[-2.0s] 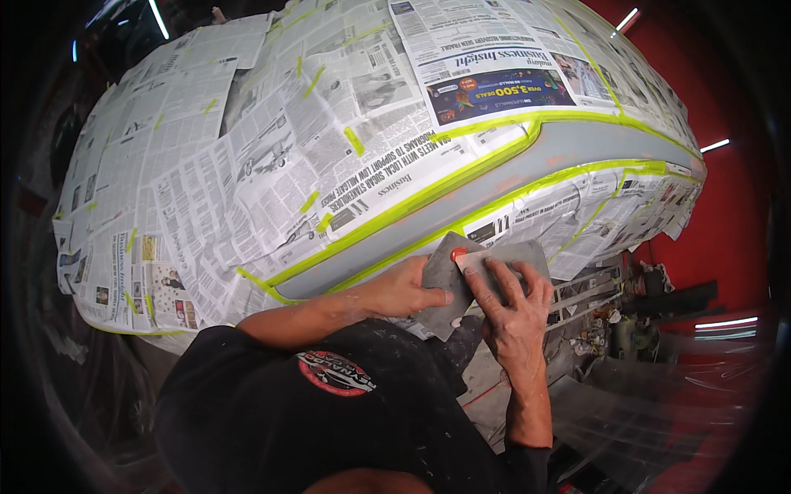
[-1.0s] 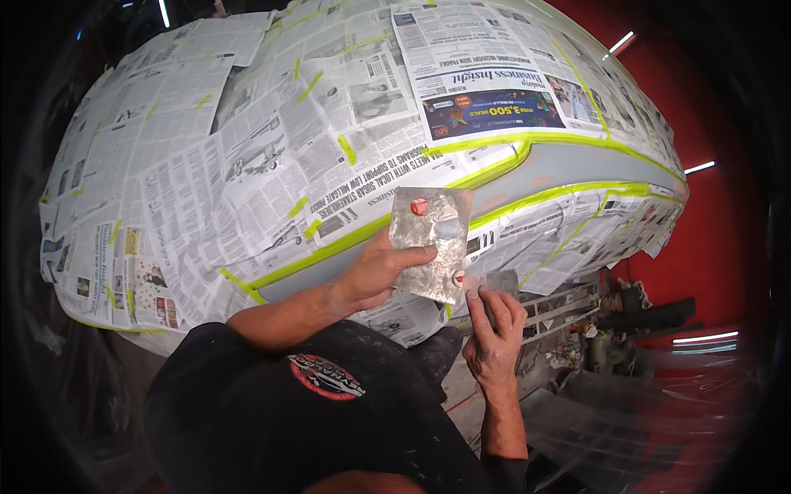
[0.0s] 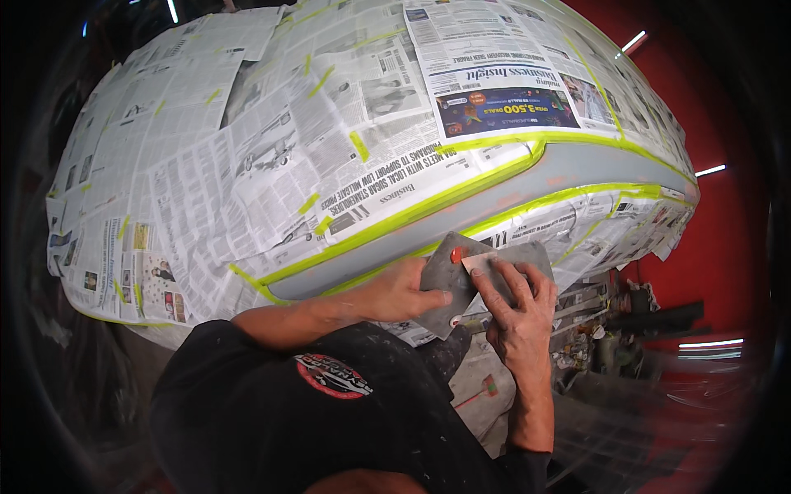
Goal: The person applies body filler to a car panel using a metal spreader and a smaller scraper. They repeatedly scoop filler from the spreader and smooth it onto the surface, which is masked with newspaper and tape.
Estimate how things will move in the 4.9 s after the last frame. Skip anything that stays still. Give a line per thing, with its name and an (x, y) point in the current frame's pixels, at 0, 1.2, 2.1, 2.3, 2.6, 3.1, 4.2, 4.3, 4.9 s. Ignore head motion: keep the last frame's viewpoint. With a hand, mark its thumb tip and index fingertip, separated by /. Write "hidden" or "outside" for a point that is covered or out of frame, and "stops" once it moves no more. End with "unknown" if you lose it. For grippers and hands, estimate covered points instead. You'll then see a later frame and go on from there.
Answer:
metal spreader plate with filler blobs: (449, 284) (379, 125) (382, 137) (387, 143) (384, 165) (385, 201) (381, 202) (381, 201) (391, 215)
plain metal scraper: (510, 275) (581, 283) (552, 249) (519, 220) (460, 197) (442, 240) (491, 252) (495, 244) (468, 257)
left hand: (451, 299)/(463, 274) (374, 137)/(390, 122) (374, 149)/(390, 137) (381, 154)/(396, 139) (383, 178)/(397, 159) (389, 214)/(399, 186) (388, 220)/(399, 188) (389, 222)/(399, 191) (395, 222)/(405, 196)
right hand: (497, 317)/(478, 276) (581, 283)/(582, 251) (554, 251)/(550, 222) (520, 240)/(509, 202) (452, 250)/(422, 202) (462, 290)/(427, 241) (481, 296)/(458, 253) (477, 300)/(450, 257) (458, 314)/(435, 267)

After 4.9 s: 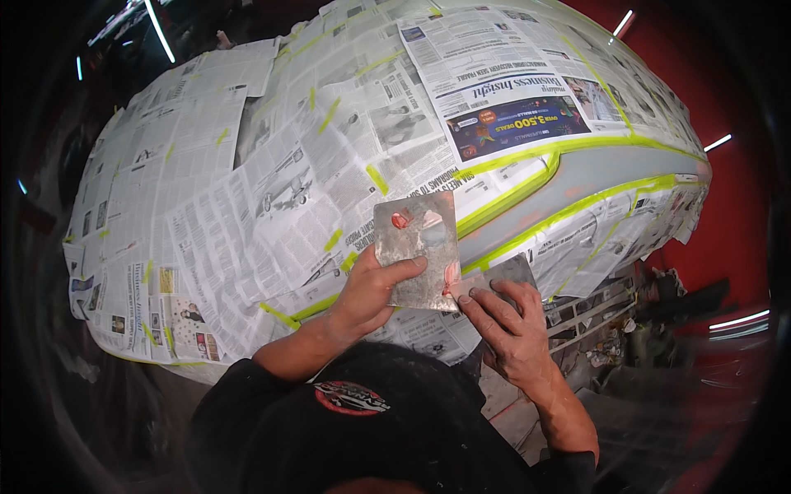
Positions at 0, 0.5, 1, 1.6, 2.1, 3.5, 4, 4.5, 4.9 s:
metal spreader plate with filler blobs: (418, 251) (449, 254) (445, 257) (448, 247) (412, 227) (404, 252) (409, 253) (409, 254) (369, 233)
plain metal scraper: (497, 284) (502, 326) (546, 305) (535, 318) (522, 301) (472, 296) (506, 293) (509, 291) (493, 302)
left hand: (423, 258)/(429, 230) (449, 275)/(447, 253) (451, 274)/(453, 244) (452, 272)/(453, 243) (424, 250)/(421, 223) (409, 271)/(413, 257) (415, 267)/(420, 235) (412, 269)/(419, 242) (389, 262)/(383, 229)
right hand: (491, 339)/(466, 299) (505, 338)/(485, 309) (537, 317)/(515, 282) (532, 317)/(513, 284) (515, 312)/(504, 277) (464, 341)/(437, 300) (488, 332)/(469, 294) (483, 336)/(465, 295) (467, 341)/(447, 300)

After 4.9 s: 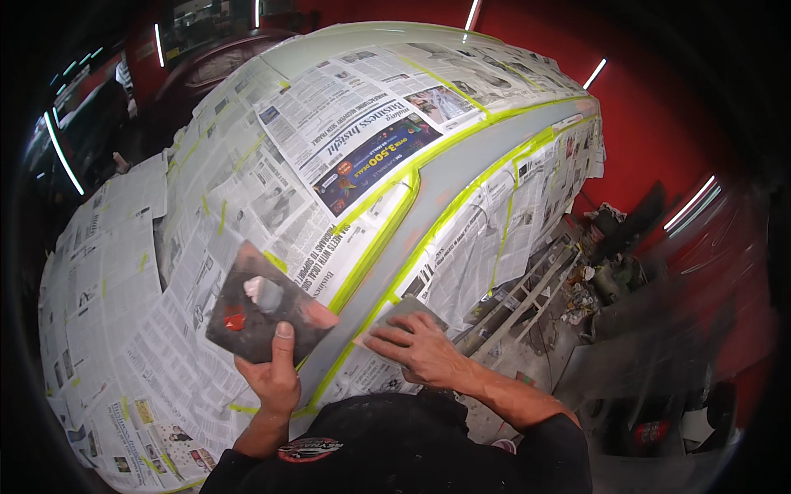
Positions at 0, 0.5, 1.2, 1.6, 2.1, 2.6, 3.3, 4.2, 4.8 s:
metal spreader plate with filler blobs: (268, 311) (313, 312) (334, 291) (318, 295) (311, 294) (307, 282) (284, 305) (238, 267) (277, 281)
plain metal scraper: (405, 325) (390, 323) (398, 329) (392, 325) (366, 327) (364, 331) (385, 288) (372, 273) (336, 286)
left hand: (292, 328)/(278, 304) (320, 324)/(310, 294) (343, 316)/(331, 290) (326, 301)/(321, 271) (322, 301)/(315, 272) (321, 307)/(314, 293) (295, 312)/(293, 290) (252, 283)/(243, 254) (278, 293)/(283, 273)
right hand: (403, 366)/(361, 340) (403, 361)/(364, 336) (405, 344)/(377, 326) (393, 332)/(371, 311) (380, 332)/(347, 321) (375, 333)/(343, 325) (406, 327)/(363, 301) (395, 292)/(358, 277) (352, 292)/(324, 280)

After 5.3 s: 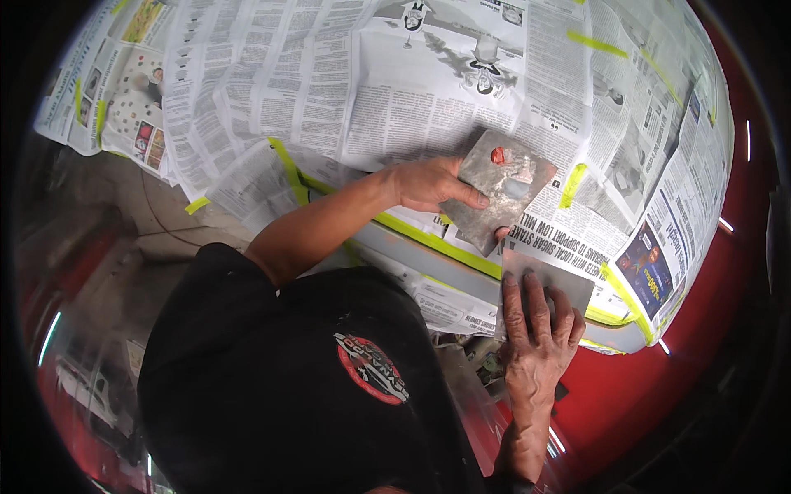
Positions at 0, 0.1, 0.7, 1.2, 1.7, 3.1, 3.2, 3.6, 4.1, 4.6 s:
metal spreader plate with filler blobs: (499, 190) (498, 189) (485, 149) (441, 107) stops
plain metal scraper: (544, 291) (543, 288) (518, 311) (449, 252) (431, 250) (440, 251) (433, 250) (433, 244) (422, 246) (456, 253)
left hand: (485, 204)/(512, 188) (485, 205)/(511, 187) (468, 165)/(492, 146) (428, 110)/(451, 98) stops
right hand: (517, 318)/(512, 281) (518, 315)/(509, 275) (514, 327)/(510, 288) (461, 272)/(443, 247) (450, 275)/(430, 246) (461, 271)/(443, 249) (455, 272)/(437, 250) (456, 261)/(437, 240) (439, 262)/(418, 241) (479, 270)/(458, 250)

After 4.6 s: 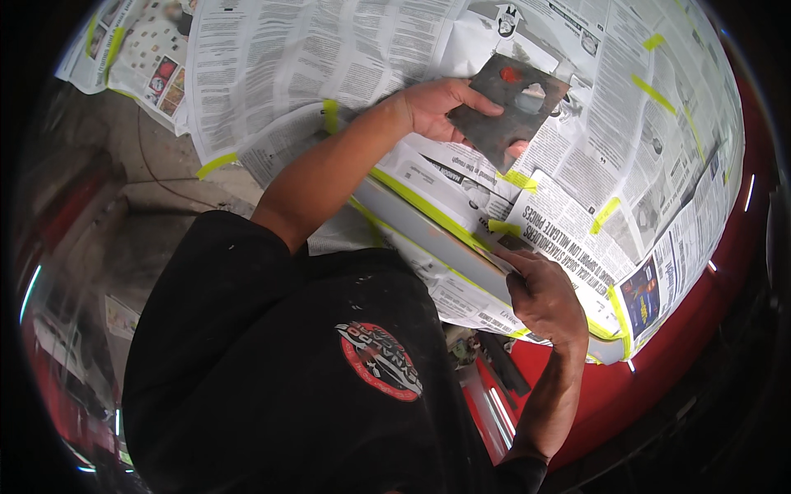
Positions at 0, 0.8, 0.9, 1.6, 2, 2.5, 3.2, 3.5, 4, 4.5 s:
plain metal scraper: (498, 257) (494, 261) (489, 260) (519, 300) (505, 292) (501, 290) (501, 290) (500, 289) (492, 281) (482, 278)
right hand: (518, 277)/(500, 254) (510, 280)/(492, 254) (507, 279)/(488, 254) (529, 318)/(522, 281) (513, 319)/(510, 282) (497, 323)/(497, 285) (483, 314)/(488, 275) (482, 314)/(486, 277) (477, 305)/(479, 270) (468, 301)/(463, 265)

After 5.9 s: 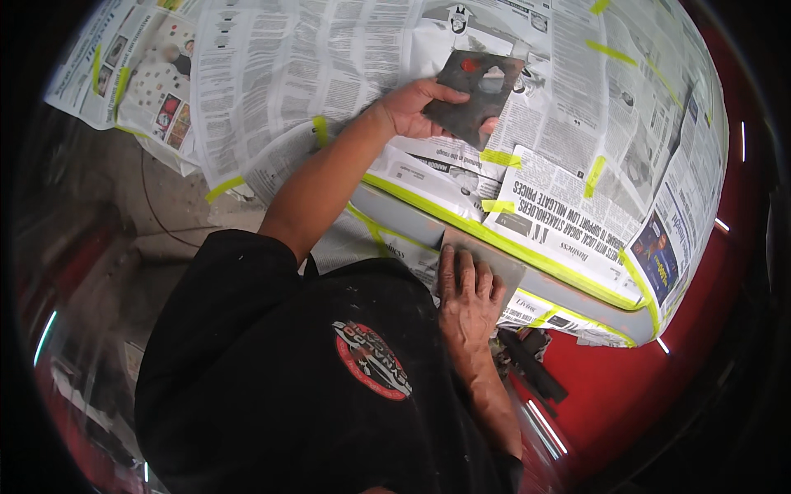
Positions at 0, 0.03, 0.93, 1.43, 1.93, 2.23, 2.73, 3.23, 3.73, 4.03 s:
plain metal scraper: (480, 268) (479, 273) (515, 286) (531, 299) (517, 288) (533, 267) (469, 233) (467, 252) (520, 276) (537, 287)
right hand: (451, 285)/(453, 249) (451, 286)/(452, 250) (494, 304)/(492, 265) (510, 325)/(509, 282) (498, 314)/(495, 274) (547, 296)/(540, 257) (494, 251)/(467, 224) (489, 275)/(470, 240) (534, 300)/(521, 266) (545, 312)/(541, 284)

